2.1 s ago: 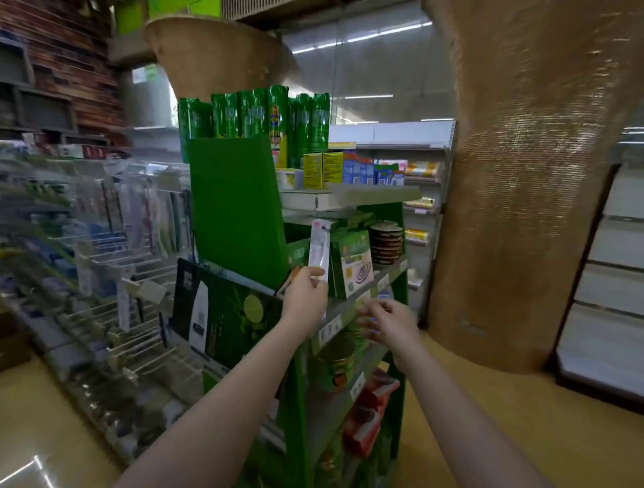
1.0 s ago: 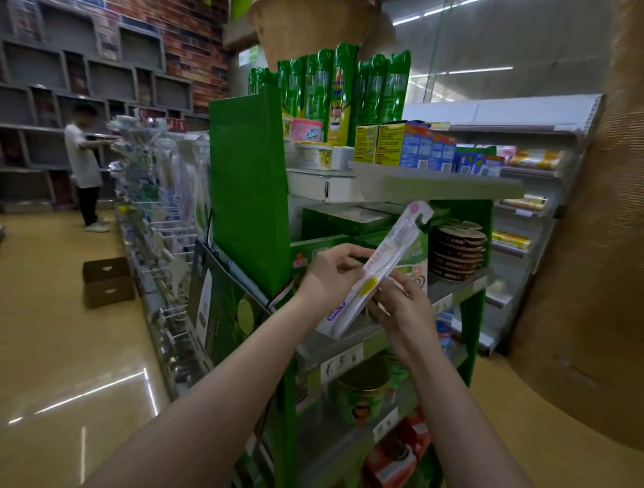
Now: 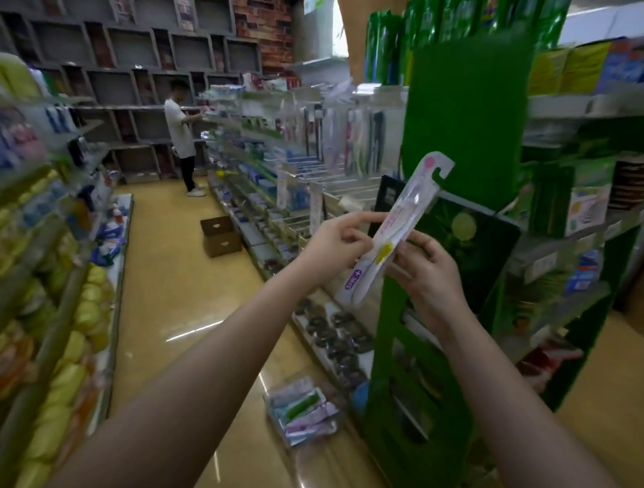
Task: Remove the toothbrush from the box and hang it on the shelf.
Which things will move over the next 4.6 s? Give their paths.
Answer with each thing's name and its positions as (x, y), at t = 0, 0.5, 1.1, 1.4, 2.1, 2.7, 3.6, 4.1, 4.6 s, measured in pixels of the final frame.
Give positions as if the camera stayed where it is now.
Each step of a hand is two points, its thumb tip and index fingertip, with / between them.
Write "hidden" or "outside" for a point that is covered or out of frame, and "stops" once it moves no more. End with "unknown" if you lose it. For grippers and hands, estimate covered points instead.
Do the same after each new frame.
white and yellow toothbrush pack: (394, 231) (297, 203) (255, 188) (248, 183) (290, 185) (292, 193) (311, 218) (316, 230) (322, 220)
left hand: (371, 243)/(395, 218) (288, 211)/(292, 205) (252, 192)/(255, 191) (248, 188)/(251, 188) (290, 191)/(293, 191) (296, 201)/(295, 199) (314, 223)/(313, 222) (319, 230)/(319, 229) (324, 220)/(323, 219)
right hand: (396, 242)/(395, 233) (302, 205)/(306, 200) (258, 191)/(262, 183) (250, 186)/(255, 179) (293, 188)/(297, 184) (299, 200)/(300, 194) (315, 223)/(320, 220) (319, 231)/(320, 222) (323, 222)/(327, 212)

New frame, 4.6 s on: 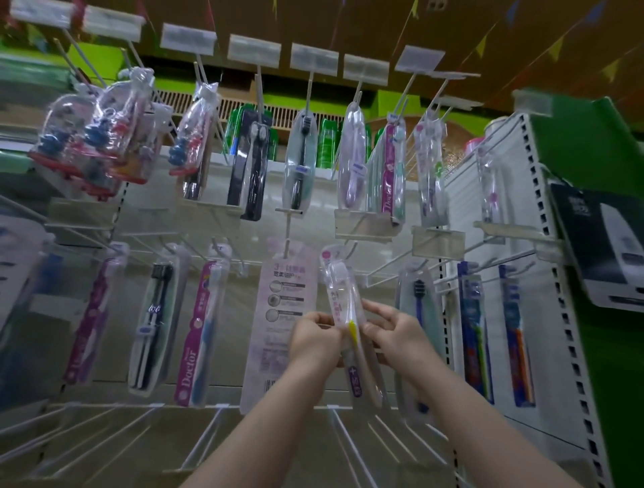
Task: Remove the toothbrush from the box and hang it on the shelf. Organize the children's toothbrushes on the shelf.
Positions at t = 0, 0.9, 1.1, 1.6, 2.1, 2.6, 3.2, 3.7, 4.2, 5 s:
white and yellow toothbrush pack: (350, 322) (348, 325) (350, 327) (350, 260) (350, 260) (350, 260) hidden hidden hidden hidden
pink children's toothbrush pack: (119, 119) (119, 119) (119, 119) (119, 119) (119, 119) (119, 119) (119, 119) (119, 119) (110, 107) (111, 98)
left hand: (346, 324)/(342, 324) (340, 320)/(338, 316) (340, 323)/(335, 308) (361, 280)/(363, 280) (361, 173)/(364, 171) (341, 113)/(343, 113) (206, 109)/(207, 106) (78, 114)/(82, 103) (100, 111)/(102, 117) (112, 120)/(106, 128)
right hand: (362, 325)/(356, 300) (360, 339)/(355, 330) (360, 341)/(361, 332) (371, 296)/(367, 299) (376, 180)/(367, 179) (348, 107)/(344, 105) (243, 119)/(242, 109) (137, 111)/(140, 99) (133, 116)/(143, 120) (125, 135)/(135, 136)

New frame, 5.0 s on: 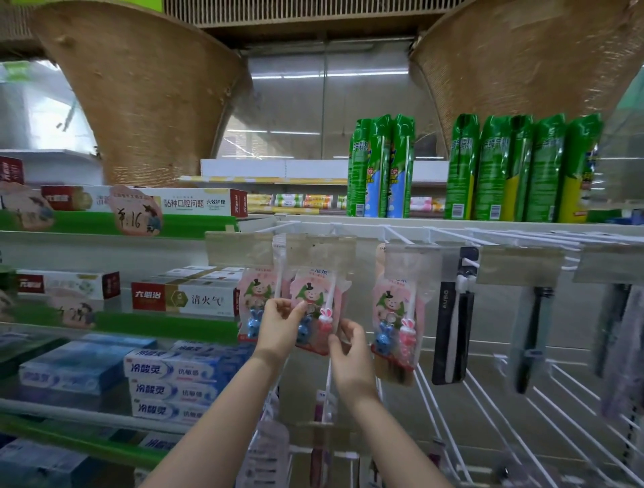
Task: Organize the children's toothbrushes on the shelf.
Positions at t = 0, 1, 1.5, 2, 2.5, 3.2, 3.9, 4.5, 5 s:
pink children's toothbrush pack: (397, 317) (394, 316) (394, 310) (323, 330) (262, 313) (253, 304) (251, 312) stops
left hand: (305, 299)/(297, 302) (377, 302)/(367, 285) (376, 294)/(373, 273) (296, 315)/(301, 303) (243, 297)/(247, 289) (250, 311)/(246, 307) (345, 281)/(300, 271) (334, 297)/(296, 286) (330, 319)/(293, 296)
right hand: (331, 333)/(334, 320) (419, 305)/(438, 292) (406, 311)/(412, 309) (331, 331)/(334, 331) (284, 295)/(291, 286) (287, 311)/(288, 302) (334, 295)/(351, 275) (325, 300)/(335, 287) (386, 329)/(386, 315)

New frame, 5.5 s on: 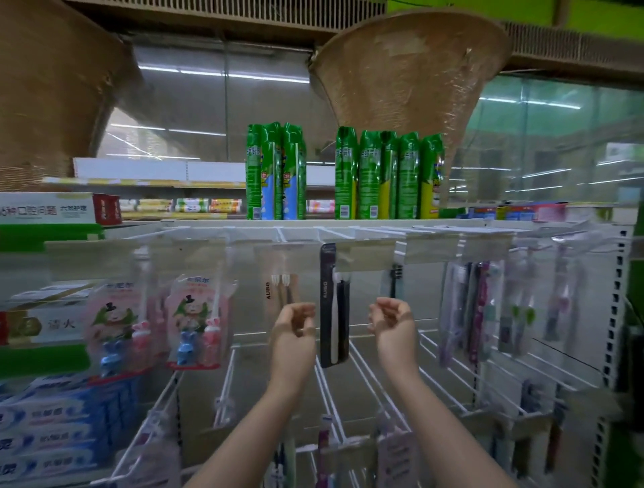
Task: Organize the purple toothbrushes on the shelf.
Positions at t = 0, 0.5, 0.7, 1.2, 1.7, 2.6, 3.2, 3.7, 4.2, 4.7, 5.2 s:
white and green toothbrush pack: (518, 307) (518, 307) (518, 307) (518, 307) (518, 307) (516, 305) (528, 305) (519, 293) (499, 315) (499, 316) (515, 314)
white and green toothbrush pack: (533, 294) (533, 294) (533, 294) (533, 294) (533, 294) (533, 294) (533, 294) (533, 294) (533, 294) (529, 299) (552, 290)
left hand: (308, 316)/(317, 308) (436, 307)/(439, 298) (451, 303)/(453, 299) (429, 297)/(432, 294) (447, 294)/(451, 292) (521, 306)/(518, 303) (530, 303)/(530, 303) (539, 301)/(541, 299) (512, 313)/(515, 309) (514, 313)/(512, 313) (531, 311)/(526, 311)
right hand: (370, 306)/(374, 302) (474, 303)/(477, 296) (464, 299)/(468, 285) (459, 297)/(460, 285) (483, 300)/(484, 292) (538, 303)/(528, 293) (550, 299)/(542, 285) (553, 300)/(546, 280) (549, 311)/(544, 303) (519, 295)/(510, 286) (534, 299)/(526, 294)

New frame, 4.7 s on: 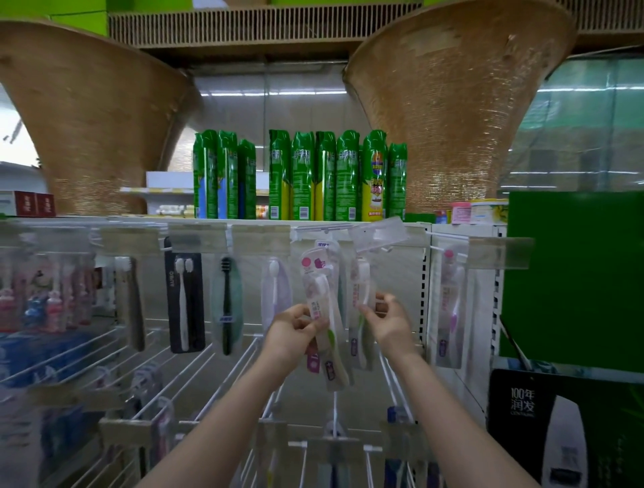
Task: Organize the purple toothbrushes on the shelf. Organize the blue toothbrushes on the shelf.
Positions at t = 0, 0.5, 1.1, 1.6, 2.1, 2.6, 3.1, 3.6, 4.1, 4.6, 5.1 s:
white and green toothbrush pack: (326, 322) (338, 322) (322, 358) (263, 423) outside outside outside outside outside outside outside
white and green toothbrush pack: (361, 307) (353, 296) (311, 341) (251, 404) (210, 459) outside outside outside outside stops
blue toothbrush in oval pack: hidden outside outside outside outside outside outside outside (332, 482) (318, 467) outside
left hand: (326, 318)/(326, 319) (338, 318)/(336, 318) (325, 348)/(316, 344) (276, 406)/(259, 363) (249, 467)/(245, 442) outside outside outside outside stops
right hand: (359, 302)/(369, 293) (352, 306)/(347, 300) (344, 328)/(324, 337) (293, 398)/(294, 396) (263, 461)/(261, 457) outside outside/(345, 487) (364, 466)/(359, 465) (337, 476)/(345, 467) (324, 482)/(323, 469) (300, 466)/(317, 448)

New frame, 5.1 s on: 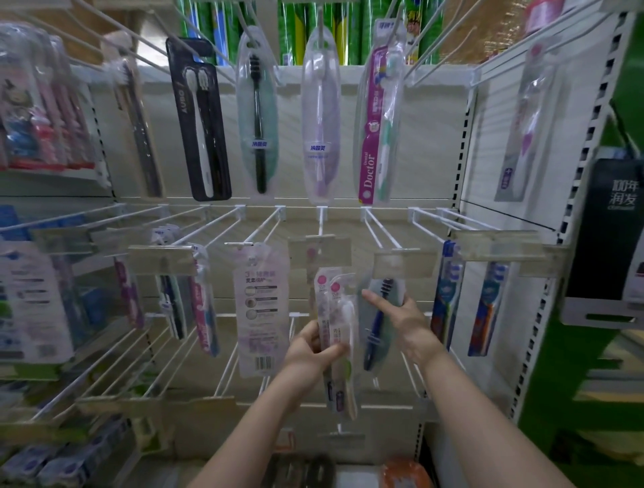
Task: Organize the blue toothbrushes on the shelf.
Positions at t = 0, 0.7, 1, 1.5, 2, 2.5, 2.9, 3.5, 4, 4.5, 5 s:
white and green toothbrush pack: (343, 347) (366, 340) (377, 321) (379, 312) (380, 314) (381, 309) (381, 309) (381, 309) hidden hidden hidden
white and green toothbrush pack: (325, 332) (346, 327) (357, 310) (364, 302) (368, 310) (375, 308) hidden hidden hidden hidden hidden
blue toothbrush in oval pack: (379, 322) (411, 335) (436, 349) (443, 356) (438, 363) (430, 356) (382, 305) (313, 164) (255, 136) (255, 117) (251, 121)
blue toothbrush in oval pack: hidden hidden hidden hidden hidden hidden (355, 295) (279, 164) (211, 137) (193, 134) (191, 124)
left hand: (346, 344)/(343, 324) (369, 335)/(364, 319) (381, 319)/(372, 304) (379, 312)/(376, 296) (380, 312)/(377, 298) (384, 336)/(363, 309) (377, 331)/(377, 319) (311, 165)/(304, 171) (220, 124)/(226, 130) (197, 120)/(200, 125) (195, 109)/(198, 113)
right hand: (358, 291)/(367, 286) (387, 319)/(395, 297) (410, 328)/(422, 308) (419, 333)/(434, 315) (414, 341)/(432, 327) (401, 340)/(415, 317) (352, 292)/(360, 268) (311, 141)/(322, 141) (253, 124)/(253, 124) (254, 95)/(254, 95) (251, 86)/(246, 86)

